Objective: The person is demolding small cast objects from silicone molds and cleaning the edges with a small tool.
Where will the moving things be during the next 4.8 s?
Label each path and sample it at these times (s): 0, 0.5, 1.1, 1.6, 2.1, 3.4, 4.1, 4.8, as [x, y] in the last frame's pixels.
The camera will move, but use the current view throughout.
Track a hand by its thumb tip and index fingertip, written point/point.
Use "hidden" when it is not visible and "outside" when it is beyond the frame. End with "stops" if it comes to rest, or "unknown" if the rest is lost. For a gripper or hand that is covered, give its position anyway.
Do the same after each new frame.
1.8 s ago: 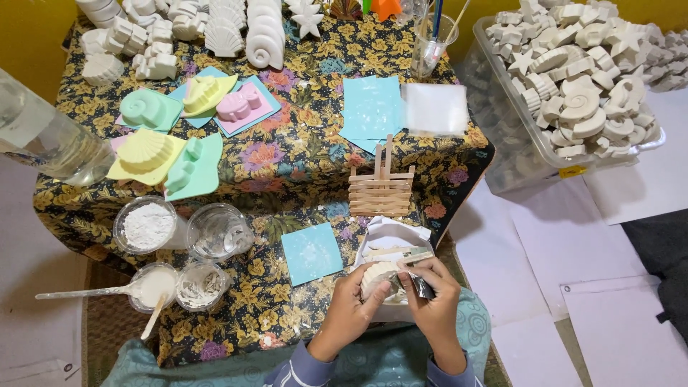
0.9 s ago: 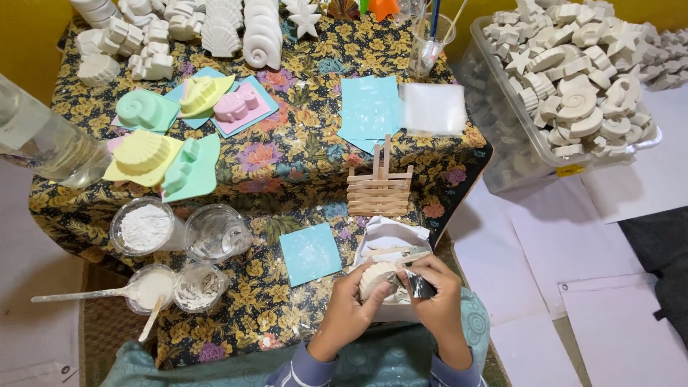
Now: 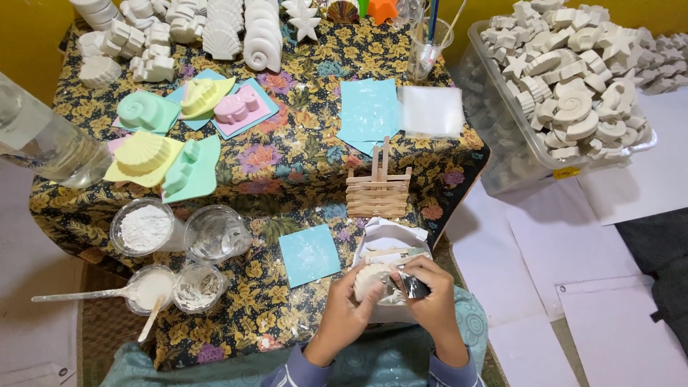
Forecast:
white plaster scallop shell: [372, 281] [371, 273] [361, 265] [364, 271] [373, 273] [384, 281] [368, 265] [354, 265]
dark metal scraper blade: [412, 285] [409, 275] [392, 249] [393, 257] [387, 252] [396, 255] [398, 260] [402, 259]
left hand: [380, 288]/[371, 264] [378, 278]/[378, 267] [359, 268]/[366, 261] [364, 271]/[370, 263] [378, 288]/[380, 261] [380, 291]/[383, 279] [349, 264]/[368, 256] [350, 265]/[358, 257]
right hand: [391, 279]/[398, 279] [389, 267]/[395, 266] [378, 302]/[365, 267] [377, 295]/[377, 260] [389, 291]/[403, 249] [399, 275]/[414, 228] [385, 292]/[400, 272] [402, 263]/[409, 251]

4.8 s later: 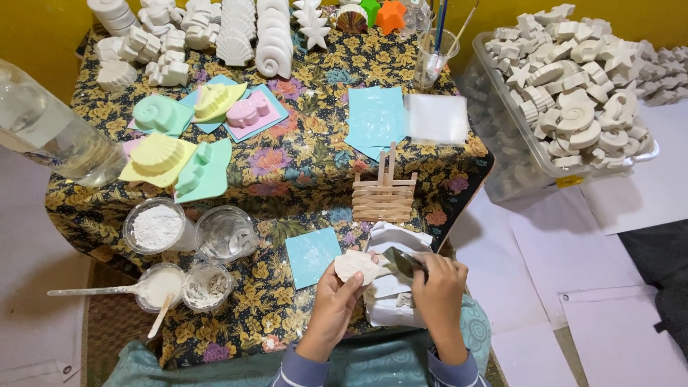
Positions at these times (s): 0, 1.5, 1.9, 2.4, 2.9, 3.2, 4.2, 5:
white plaster scallop shell: [356, 267] [377, 279] [367, 269] [370, 272] [370, 273] [371, 279] [372, 278] [375, 283]
dark metal scraper blade: [403, 261] [422, 279] [410, 294] [409, 297] [409, 298] [412, 294] [404, 294] [403, 287]
left hand: [352, 267]/[360, 258] [380, 280]/[381, 262] [367, 270]/[369, 259] [373, 276]/[370, 261] [374, 276]/[371, 258] [375, 272]/[377, 262] [374, 273]/[377, 267] [376, 275]/[379, 268]
right hand: [403, 265]/[411, 253] [407, 271]/[415, 278] [401, 288]/[414, 292] [392, 292]/[412, 296] [392, 294]/[411, 297] [395, 289]/[417, 295] [387, 287]/[409, 296] [389, 283]/[410, 289]

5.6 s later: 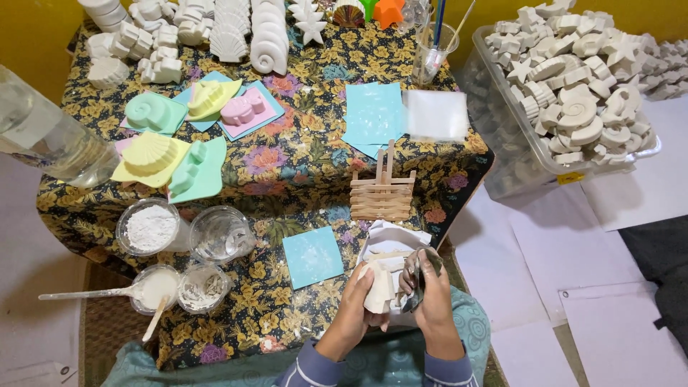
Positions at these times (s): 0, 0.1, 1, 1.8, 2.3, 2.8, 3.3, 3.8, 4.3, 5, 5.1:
white plaster scallop shell: [377, 286] [372, 273] [367, 282] [365, 272] [387, 289] [372, 275] [373, 276] [369, 275] [375, 280] stops
dark metal scraper blade: [423, 275] [426, 274] [435, 281] [407, 293] [420, 289] [420, 294] [407, 293] [414, 277] [408, 285] [413, 278] [407, 278]
left hand: [368, 271]/[383, 259] [369, 272]/[379, 256] [349, 256]/[382, 253] [338, 261]/[363, 239] [388, 298]/[388, 280] [370, 271]/[383, 262] [373, 278]/[374, 259] [359, 268]/[374, 262] [373, 270]/[386, 265] stops
right hand: [423, 254]/[417, 260] [419, 264]/[412, 259] [429, 273]/[425, 261] [388, 291]/[395, 262] [403, 293]/[400, 271] [403, 301]/[406, 293] [392, 304]/[393, 300] [402, 285]/[400, 276] [394, 295]/[396, 290] [399, 281]/[399, 270] [395, 287]/[392, 275]

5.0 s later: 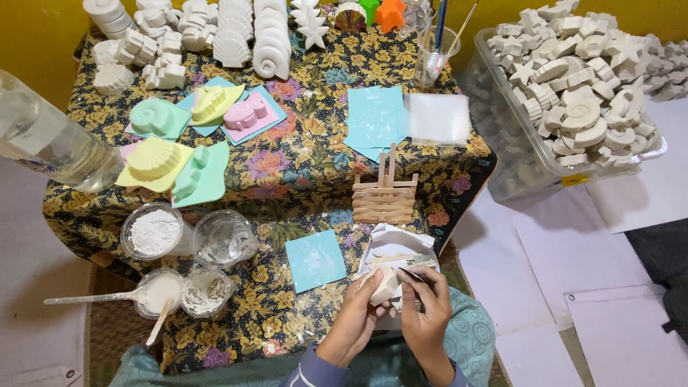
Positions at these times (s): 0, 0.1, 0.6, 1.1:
white plaster scallop shell: [383, 285] [381, 284] [372, 272] [385, 286]
left hand: [377, 274]/[392, 274] [377, 274]/[392, 270] [376, 287]/[373, 252] [378, 299]/[389, 269]

